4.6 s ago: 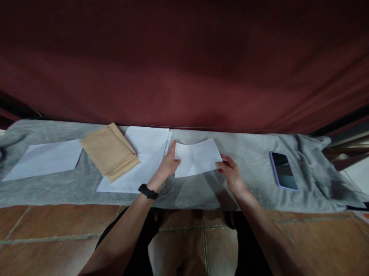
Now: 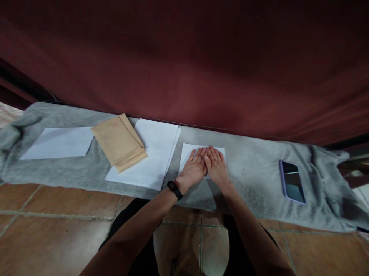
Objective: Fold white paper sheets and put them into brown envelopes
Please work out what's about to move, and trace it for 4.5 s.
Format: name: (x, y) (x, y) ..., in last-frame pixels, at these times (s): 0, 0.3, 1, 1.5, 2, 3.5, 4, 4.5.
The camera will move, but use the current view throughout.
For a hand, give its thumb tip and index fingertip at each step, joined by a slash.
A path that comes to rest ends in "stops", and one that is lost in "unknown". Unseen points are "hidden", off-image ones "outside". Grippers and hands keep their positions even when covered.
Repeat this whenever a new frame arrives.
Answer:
left hand: (207, 165)/(208, 153) (207, 165)/(207, 153) (207, 169)/(203, 154) (205, 170)/(202, 157) (203, 170)/(202, 157) (202, 176)/(203, 162) (203, 181)/(201, 164) (203, 181)/(202, 165)
right hand: (206, 158)/(206, 150) (206, 159)/(208, 149) (212, 162)/(218, 151) (223, 164)/(227, 154) (207, 171)/(208, 158) (207, 178)/(210, 163) (219, 177)/(223, 163) (207, 176)/(207, 162)

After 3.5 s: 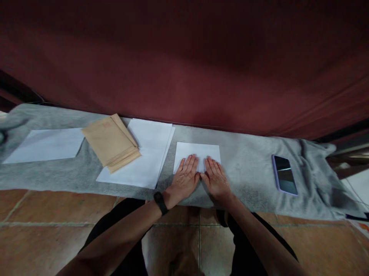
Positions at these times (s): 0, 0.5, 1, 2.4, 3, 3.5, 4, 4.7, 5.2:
left hand: (197, 174)/(198, 160) (198, 178)/(196, 162) (198, 178)/(196, 162) (192, 158)/(190, 146) (197, 164)/(199, 152) (191, 162)/(191, 149) (191, 159)/(190, 148) (195, 160)/(192, 147) (194, 160)/(187, 147)
right hand: (202, 175)/(205, 161) (214, 173)/(217, 160) (202, 173)/(202, 160) (207, 162)/(212, 151) (198, 162)/(200, 151) (203, 162)/(206, 150) (210, 158)/(213, 150) (207, 159)/(211, 149) (217, 160)/(219, 152)

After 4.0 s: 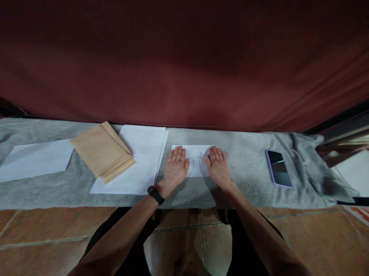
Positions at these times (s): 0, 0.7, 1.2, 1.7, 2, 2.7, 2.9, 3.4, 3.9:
folded white paper sheet: (193, 160) (193, 160) (193, 160) (194, 160) (195, 160) (194, 148) (191, 147) (201, 159) (196, 166)
left hand: (187, 161)/(185, 150) (191, 162)/(187, 149) (190, 162)/(182, 149) (190, 162)/(182, 149) (191, 162)/(183, 149) (188, 156)/(189, 156) (186, 154)/(187, 154) (186, 168)/(198, 160) (183, 175)/(194, 169)
right hand: (205, 159)/(208, 150) (203, 160)/(206, 149) (213, 160)/(215, 152) (213, 162)/(214, 164) (213, 162)/(217, 167) (210, 162)/(208, 158) (209, 162)/(208, 160) (212, 160)/(210, 147) (214, 174)/(203, 170)

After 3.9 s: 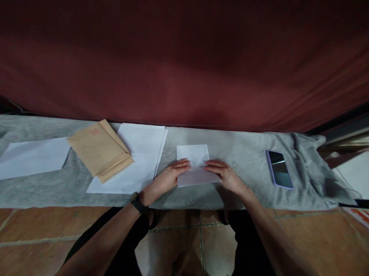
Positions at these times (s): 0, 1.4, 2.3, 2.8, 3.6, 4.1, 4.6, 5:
folded white paper sheet: (195, 166) (193, 157) stops
left hand: (182, 175)/(193, 169) (195, 182)/(198, 168) (191, 162)/(191, 149) (190, 162)/(185, 149) (191, 166)/(188, 154) (185, 178)/(180, 164) stops
right hand: (214, 174)/(202, 170) (211, 156)/(210, 146) (191, 159)/(192, 149) (198, 163)/(202, 150) (201, 172)/(202, 158) (204, 176)/(208, 163) (198, 176)/(199, 163) (200, 178)/(204, 163)

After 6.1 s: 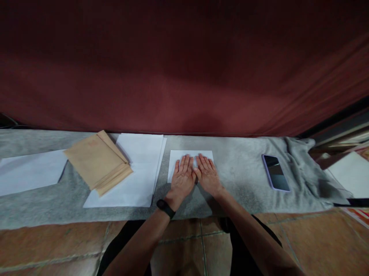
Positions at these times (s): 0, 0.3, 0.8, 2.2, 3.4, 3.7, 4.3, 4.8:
left hand: (192, 171)/(192, 159) (189, 171)/(185, 158) (187, 170)/(186, 157) (184, 164)/(179, 153) (191, 182)/(191, 166) (192, 181)/(186, 166) (187, 177)/(181, 163) (191, 169)/(193, 156)
right hand: (196, 170)/(196, 158) (198, 168)/(202, 156) (202, 165)/(205, 154) (197, 164)/(201, 153) (194, 181)/(197, 167) (199, 182)/(203, 166) (203, 175)/(209, 162) (192, 168)/(192, 158)

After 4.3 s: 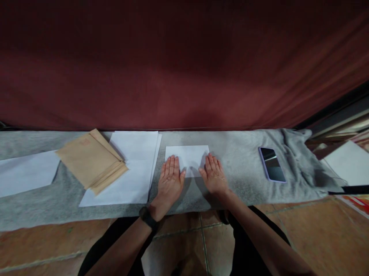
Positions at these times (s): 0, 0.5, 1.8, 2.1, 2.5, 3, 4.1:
left hand: (183, 172)/(177, 159) (188, 165)/(189, 152) (179, 162)/(175, 150) (178, 165)/(172, 153) (178, 169)/(172, 156) (192, 181)/(189, 165) (190, 177)/(190, 166)
right hand: (200, 170)/(205, 157) (188, 163)/(189, 153) (194, 160)/(198, 149) (198, 162)/(205, 150) (203, 164)/(209, 152) (197, 172)/(196, 159) (206, 163)/(207, 162)

